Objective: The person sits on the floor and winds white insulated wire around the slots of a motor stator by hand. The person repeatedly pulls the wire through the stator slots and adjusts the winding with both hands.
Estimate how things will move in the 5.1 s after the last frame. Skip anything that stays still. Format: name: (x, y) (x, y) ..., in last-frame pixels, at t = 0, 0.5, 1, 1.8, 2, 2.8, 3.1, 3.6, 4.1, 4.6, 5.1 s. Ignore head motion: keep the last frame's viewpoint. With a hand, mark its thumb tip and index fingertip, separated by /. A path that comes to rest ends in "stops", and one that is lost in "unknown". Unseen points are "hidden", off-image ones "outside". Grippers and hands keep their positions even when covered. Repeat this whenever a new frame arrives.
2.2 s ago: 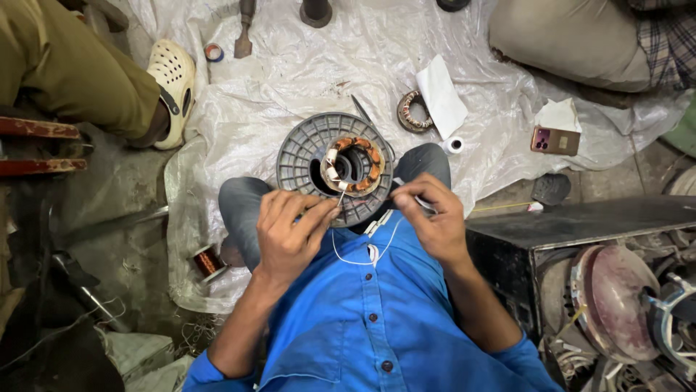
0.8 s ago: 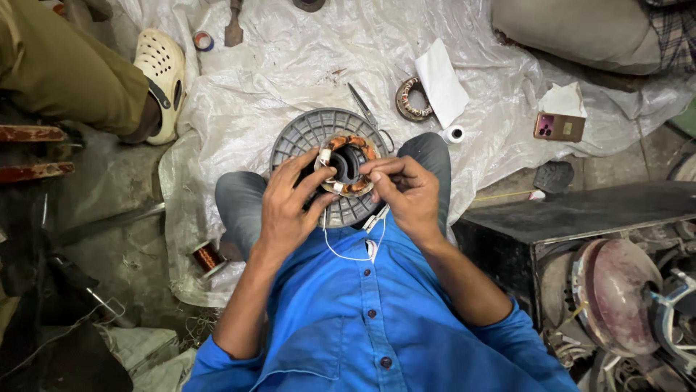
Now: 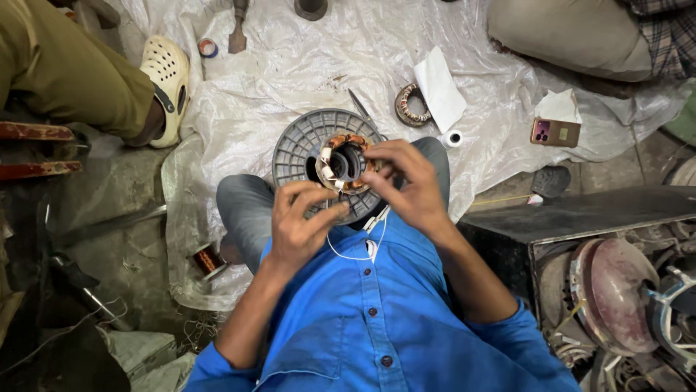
white insulated wire: (348, 258) (346, 221) (345, 225) (342, 202) (343, 202) (332, 152) (332, 149) (334, 149) (325, 142) (329, 136) (328, 135)
left hand: (342, 216)/(343, 207) (356, 242)/(360, 231) (366, 271)/(380, 262) (329, 233)/(350, 224) (341, 226)/(362, 216) (347, 199)/(338, 181) (345, 194)/(336, 182) (344, 188)/(338, 178) (281, 129)/(273, 99) (346, 197)/(346, 179) (347, 193)/(344, 173)
right hand: (368, 180)/(367, 159) (365, 286)/(362, 276) (387, 277)/(373, 237) (379, 206)/(383, 194) (352, 218)/(344, 204) (351, 183)/(355, 174) (348, 177)/(355, 170) (350, 176)/(357, 170) (351, 167)/(359, 159) (353, 160)/(359, 154) (371, 185)/(388, 170)

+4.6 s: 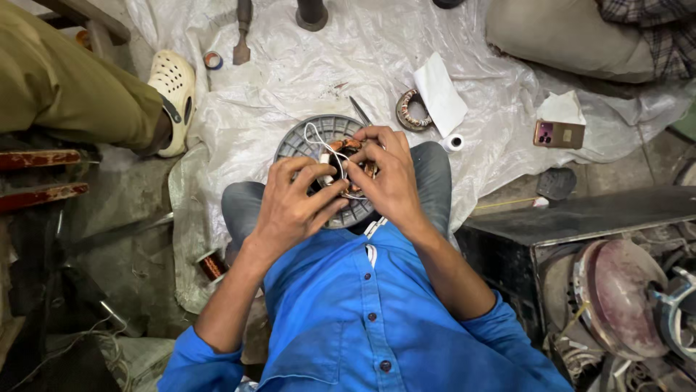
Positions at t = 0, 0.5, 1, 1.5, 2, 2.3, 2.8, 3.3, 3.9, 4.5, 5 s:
white insulated wire: (324, 143) (324, 142) (430, 175) (369, 195) (363, 206) (349, 222) (349, 217) (338, 242) (382, 228) (385, 224) (363, 241)
left hand: (342, 202)/(342, 185) (343, 198)/(339, 179) (343, 199)/(338, 182) (344, 202)/(340, 184) (346, 207)/(339, 186) (342, 204)/(337, 186) (336, 203)/(341, 184) (335, 202)/(342, 183) (355, 276)/(383, 264) (367, 226)/(361, 195) (353, 228)/(347, 215)
right hand: (348, 166)/(354, 160) (367, 190)/(383, 175) (535, 157)/(537, 160) (379, 201)/(392, 191) (370, 218)/(380, 199) (346, 245)/(354, 234) (372, 238)/(365, 247) (339, 282)/(344, 269) (418, 177)/(420, 163) (412, 190)/(416, 187) (366, 218)/(370, 211)

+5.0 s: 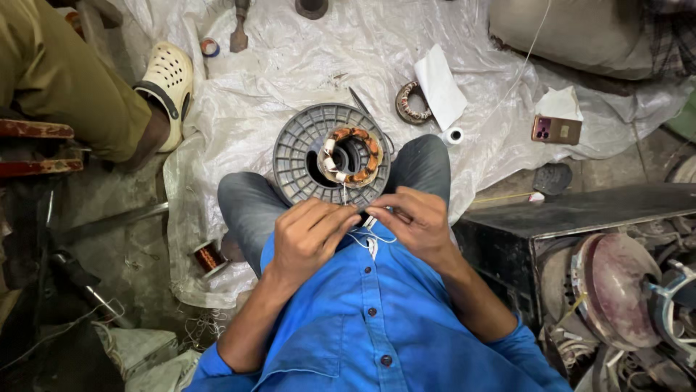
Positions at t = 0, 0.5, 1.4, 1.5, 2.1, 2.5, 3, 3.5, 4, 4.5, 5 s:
white insulated wire: (368, 234) (366, 235) (362, 236) (362, 236) (364, 237) (365, 239) (367, 239) (355, 218) (370, 213) (367, 219) (359, 224)
left hand: (358, 221)/(352, 207) (348, 202)/(343, 199) (338, 193)/(327, 172) (338, 192)/(327, 171) (339, 194)/(328, 175) (339, 196)/(332, 179) (340, 205)/(339, 198) (362, 245)/(362, 240) (369, 241)/(374, 235) (370, 277)/(378, 278) (358, 285)/(370, 282)
right hand: (370, 211)/(375, 203) (368, 199)/(371, 188) (372, 158)/(372, 155) (372, 158)/(372, 155) (363, 162)/(364, 157) (354, 175)/(353, 165) (367, 176)/(366, 156) (391, 209)/(384, 205) (402, 283)/(397, 273) (384, 238)/(379, 220) (393, 224)/(391, 200)

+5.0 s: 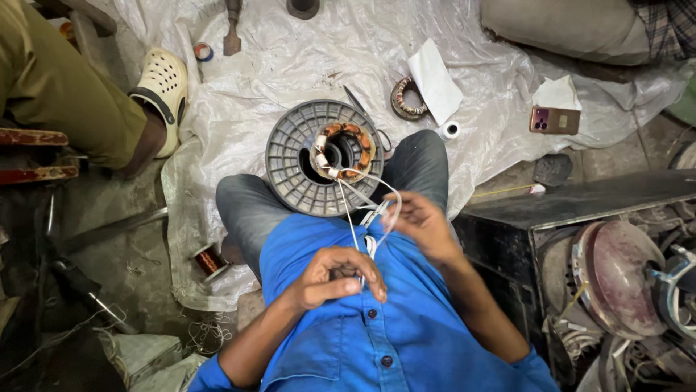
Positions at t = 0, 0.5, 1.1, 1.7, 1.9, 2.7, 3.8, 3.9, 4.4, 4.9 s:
white insulated wire: (357, 223) (354, 206) (359, 222) (323, 145) (338, 146) (370, 155) (350, 148) (347, 147) (432, 170) (377, 182)
left hand: (356, 285)/(368, 281) (329, 287)/(351, 264) (355, 250)/(375, 239) (311, 125)/(301, 65) (337, 119)/(358, 84) (337, 151)/(341, 140) (342, 189)/(344, 176) (342, 188)/(342, 176) (340, 184)/(342, 174) (342, 182)/(344, 173)
right hand: (392, 222)/(388, 197) (466, 193)/(467, 184) (347, 205)/(350, 193) (351, 202)/(354, 196) (352, 197)/(356, 189) (355, 197)/(358, 190) (358, 172)/(362, 163) (364, 179)/(376, 175) (532, 162)/(535, 167) (375, 202)/(392, 177)

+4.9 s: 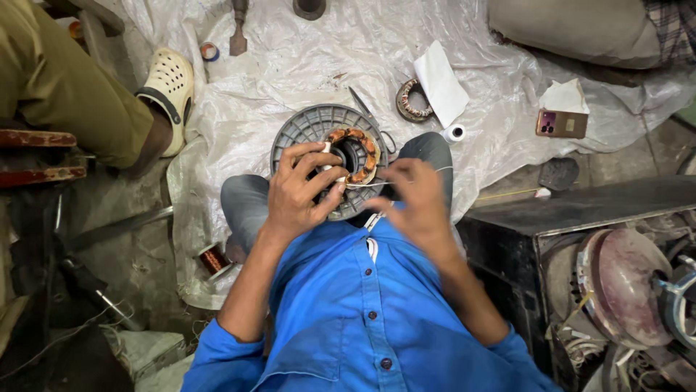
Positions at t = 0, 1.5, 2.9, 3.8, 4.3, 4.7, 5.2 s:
white insulated wire: (375, 184) (391, 204) (325, 222) (404, 249) (322, 192) stops
left hand: (341, 184)/(342, 174) (337, 237)/(329, 234) (365, 269)/(360, 260) (377, 281)/(375, 265) (363, 232)/(364, 217) (360, 242)/(364, 227) (365, 234)/(370, 214)
right hand: (374, 204)/(390, 178) (469, 168)/(468, 155) (467, 164)/(442, 166) (502, 142)/(494, 125) (367, 229)/(354, 187) (360, 243)/(350, 191) (379, 234)/(359, 177)

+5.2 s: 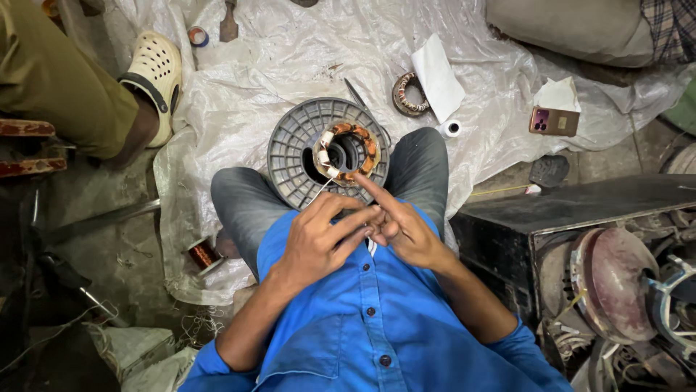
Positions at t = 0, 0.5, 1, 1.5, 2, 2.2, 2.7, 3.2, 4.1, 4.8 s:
white insulated wire: (323, 189) (326, 187) (329, 185) (329, 186) (330, 183) (331, 185) (327, 189) (324, 251) (329, 250) (331, 222)
left hand: (369, 231)/(375, 211) (352, 217)/(349, 208) (344, 198)/(332, 198) (333, 192)/(324, 184) (328, 191)/(325, 179) (330, 191)/(327, 182) (320, 222)/(314, 217) (237, 371)/(242, 372) (321, 354)/(311, 341) (314, 219)/(300, 225)
right hand: (382, 231)/(362, 173) (366, 219)/(365, 206) (371, 193)/(375, 187) (366, 160)/(366, 158) (357, 166)/(355, 157) (355, 169)/(354, 160) (374, 179)/(374, 150) (344, 240)/(336, 213) (357, 208)/(356, 194) (330, 285)/(318, 280)

